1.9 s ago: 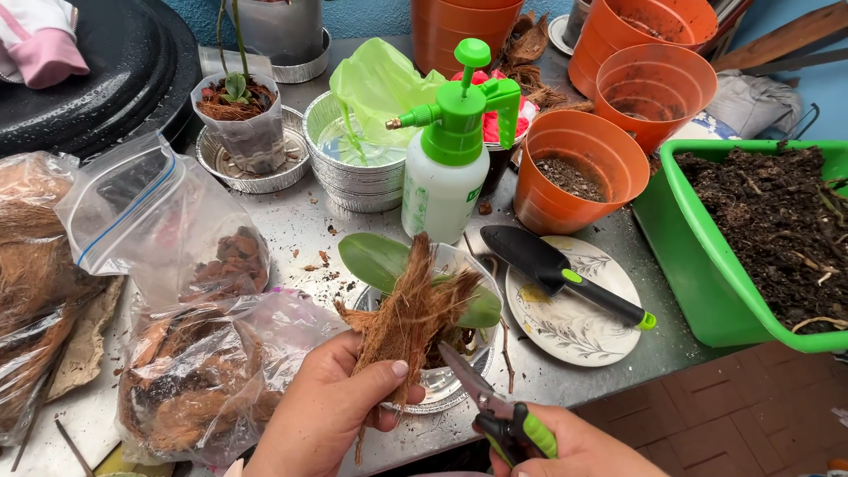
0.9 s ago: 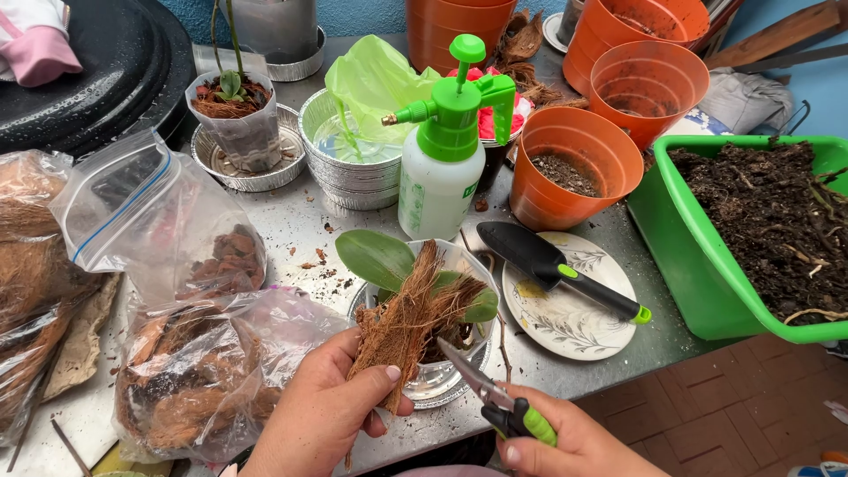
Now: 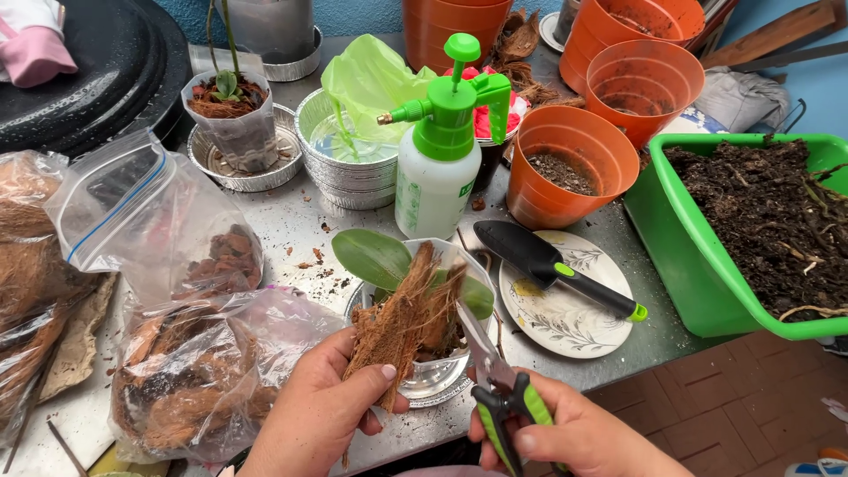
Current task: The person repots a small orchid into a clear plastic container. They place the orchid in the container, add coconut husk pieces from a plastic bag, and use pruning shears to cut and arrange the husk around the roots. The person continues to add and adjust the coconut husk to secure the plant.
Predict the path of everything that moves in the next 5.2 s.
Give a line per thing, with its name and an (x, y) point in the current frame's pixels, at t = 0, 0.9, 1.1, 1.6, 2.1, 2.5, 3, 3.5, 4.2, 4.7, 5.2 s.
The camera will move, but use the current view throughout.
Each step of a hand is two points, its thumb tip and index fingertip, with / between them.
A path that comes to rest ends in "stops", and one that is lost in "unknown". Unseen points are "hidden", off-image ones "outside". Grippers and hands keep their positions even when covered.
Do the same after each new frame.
green and black pruning shears: (497, 382) (511, 394) (504, 398) (511, 400) (502, 415) (494, 458) (518, 446) (478, 393) (477, 395) (473, 391) (467, 400)
fibrous coconut husk piece: (401, 322) (403, 318) (404, 316) (405, 315) (406, 315) (405, 316) (405, 319) (418, 329) (412, 336) (404, 326) (408, 329)
left hand: (391, 372)/(402, 343) (396, 363)/(402, 348) (396, 363)/(400, 351) (396, 362)/(404, 345) (395, 361)/(408, 337) (396, 363)/(407, 339) (398, 369)/(408, 347) (399, 371)/(405, 363) (396, 374)/(398, 370) (385, 369)/(385, 368) (390, 369)/(390, 368)
right hand: (517, 444)/(480, 404) (501, 444)/(476, 436) (508, 454)/(462, 409) (514, 461)/(471, 413) outside/(458, 426) outside outside/(467, 460) (450, 450)/(486, 411) (459, 425)/(495, 406) (477, 426)/(459, 379) (469, 437)/(459, 389)

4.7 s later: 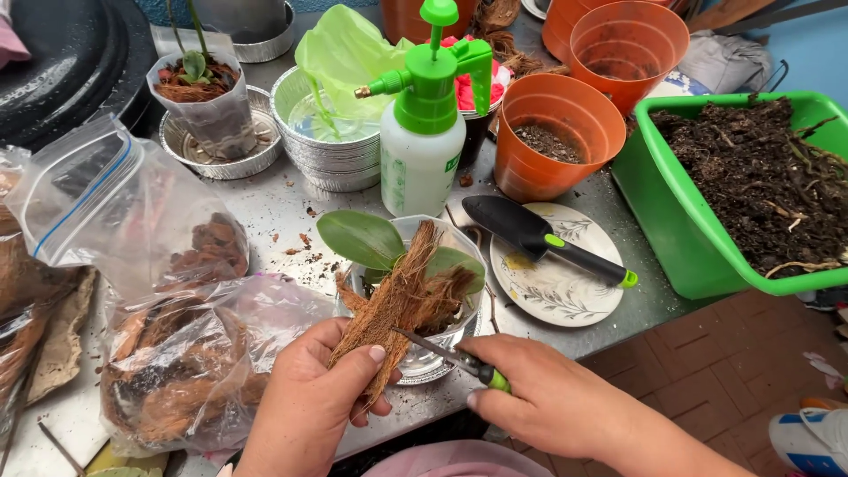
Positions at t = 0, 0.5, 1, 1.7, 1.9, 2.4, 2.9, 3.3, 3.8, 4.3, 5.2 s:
green and black pruning shears: (469, 364) (464, 375) (463, 381) (462, 374) (457, 380) (446, 377) (445, 375) (446, 390) (453, 388) (452, 386) (460, 384)
fibrous coconut husk piece: (396, 305) (400, 307) (406, 307) (415, 318) (414, 321) (407, 315) (389, 313) (395, 323) (399, 322) (413, 327) (412, 320)
left hand: (379, 349)/(379, 348) (385, 348)/(384, 347) (389, 354)/(391, 347) (395, 366)/(387, 376) (393, 370)/(393, 380) (386, 353)/(395, 363) (380, 353)/(381, 365) (389, 363)/(395, 372) (398, 364)/(404, 369) (393, 376)/(398, 383) (365, 357)/(385, 347)
right hand: (475, 399)/(454, 354) (467, 410)/(455, 365) (462, 417)/(447, 399) (454, 414)/(448, 340) (447, 419)/(435, 361) (438, 409)/(453, 396) (437, 412)/(440, 385) (443, 425)/(443, 404) (443, 425)/(457, 422) (457, 434)/(429, 383) (464, 427)/(472, 429)

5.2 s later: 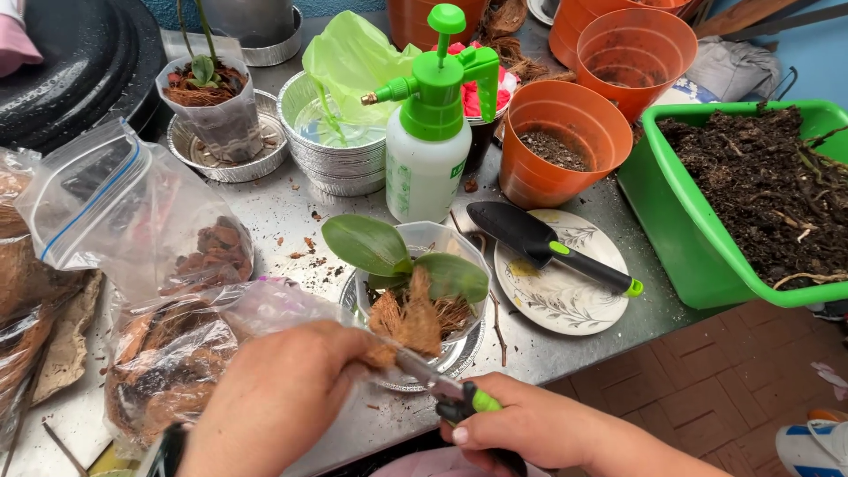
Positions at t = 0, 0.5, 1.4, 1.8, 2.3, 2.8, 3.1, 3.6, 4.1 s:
green and black pruning shears: (456, 396) (525, 347) (534, 334) (537, 318) (541, 311) (535, 308) (533, 309) (543, 307) (550, 299)
fibrous coconut husk piece: (408, 331) (413, 313) (429, 320) (436, 315) (423, 316) (420, 315) (421, 318) (403, 314) (403, 314)
left hand: (360, 368)/(381, 358) (390, 314)/(394, 261) (474, 320)/(472, 264) (491, 312)/(468, 256) (487, 313)/(461, 257) (494, 315)/(463, 260) (492, 317)/(462, 259) (513, 322)/(465, 272) (563, 359)/(509, 329)
right hand: (459, 441)/(467, 442) (541, 380)/(485, 375) (561, 368)/(557, 367) (547, 347)/(530, 338) (553, 340)/(511, 311) (554, 361)/(508, 307) (537, 357)/(532, 328) (554, 340)/(537, 334) (571, 334)/(513, 313)

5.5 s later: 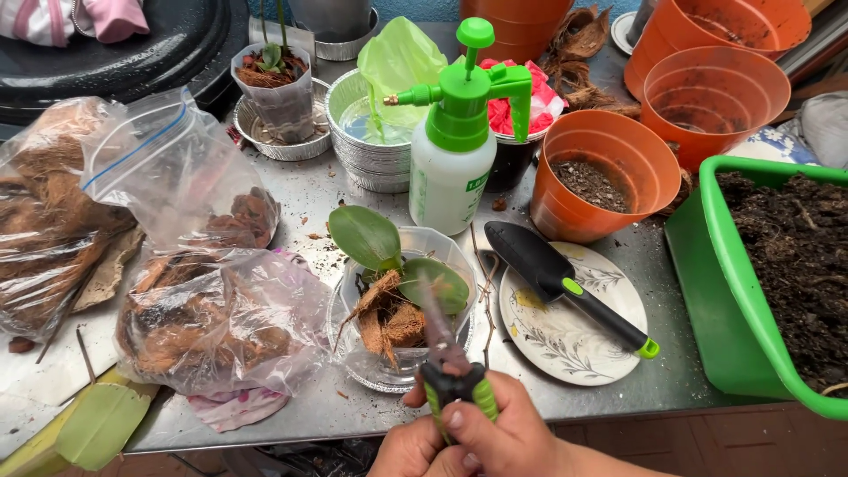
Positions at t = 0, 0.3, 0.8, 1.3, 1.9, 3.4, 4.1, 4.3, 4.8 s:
green and black pruning shears: (453, 376) (443, 372) (416, 372) (381, 369) (374, 361) (427, 369) (450, 369) (472, 366) (470, 392)
left hand: (468, 446)/(487, 427) (430, 450)/(456, 435) (414, 459)/(436, 443) (377, 413)/(388, 416) (374, 410)/(341, 369) (421, 440)/(441, 397) (412, 442)/(429, 402) (414, 448)/(431, 408) (408, 444)/(422, 412)
right hand: (449, 412)/(422, 393) (433, 409)/(400, 410) (401, 399)/(373, 397) (394, 396)/(385, 403) (379, 393)/(361, 371) (446, 378)/(451, 336) (435, 376)/(463, 351) (439, 395)/(461, 328) (436, 422)/(449, 412)

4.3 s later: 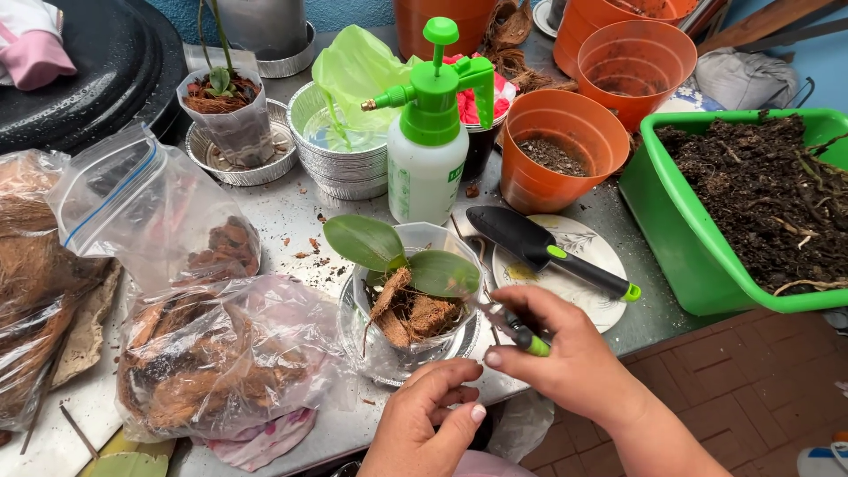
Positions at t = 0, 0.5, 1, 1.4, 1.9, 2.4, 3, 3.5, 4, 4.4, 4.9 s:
green and black pruning shears: (511, 326) (511, 352) (498, 366) (509, 368) (518, 350) (524, 330) (533, 329) (533, 348) (537, 342) (517, 325) (536, 323)
left hand: (475, 411)/(479, 374) (470, 408)/(475, 378) (469, 406)/(474, 381) (465, 395)/(469, 375) (478, 379)/(487, 359) (484, 355)/(493, 342) (509, 345)/(494, 321) (535, 348)/(539, 347) (522, 375)/(496, 336) (502, 360)/(496, 332) (524, 349)/(520, 322)
right hand: (489, 358)/(492, 296) (490, 384)/(493, 375) (486, 394)/(470, 366) (485, 407)/(481, 396) (498, 389)/(493, 374) (527, 364)/(506, 367) (556, 367)/(481, 329) (539, 403)/(497, 361) (560, 384)/(504, 341) (554, 388)/(505, 334) (593, 365)/(522, 341)

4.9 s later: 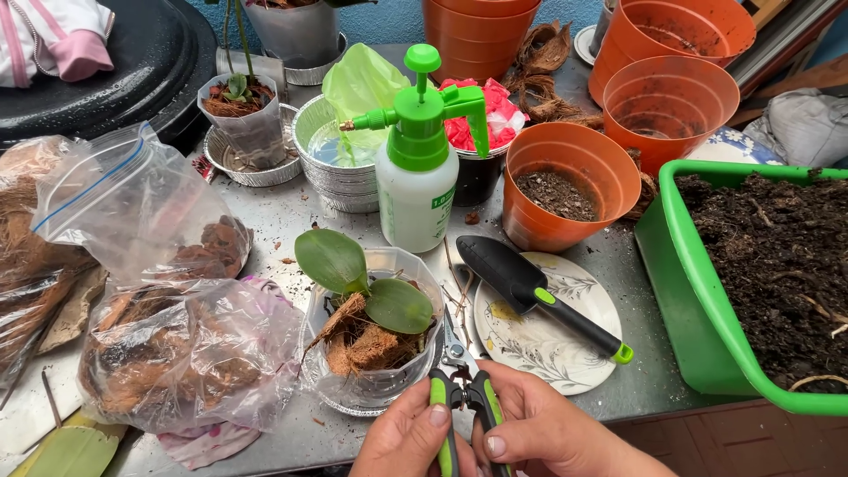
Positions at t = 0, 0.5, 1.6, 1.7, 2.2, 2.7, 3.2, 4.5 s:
green and black pruning shears: (458, 380) (460, 383) (457, 434) (451, 430) (462, 423) (458, 406) (471, 409) (504, 358)
left hand: (445, 407)/(460, 372) (466, 435)/(464, 369) (463, 465)/(464, 378) (457, 450)/(457, 379) (443, 436)/(451, 387) (448, 413)/(459, 405) (460, 436)/(445, 377) (378, 393)/(380, 345)
right hand: (481, 448)/(434, 399) (478, 454)/(444, 399) (445, 467)/(464, 361) (447, 459)/(468, 361) (457, 464)/(467, 423) (459, 450)/(446, 451) (508, 459)/(428, 443) (508, 418)/(503, 335)

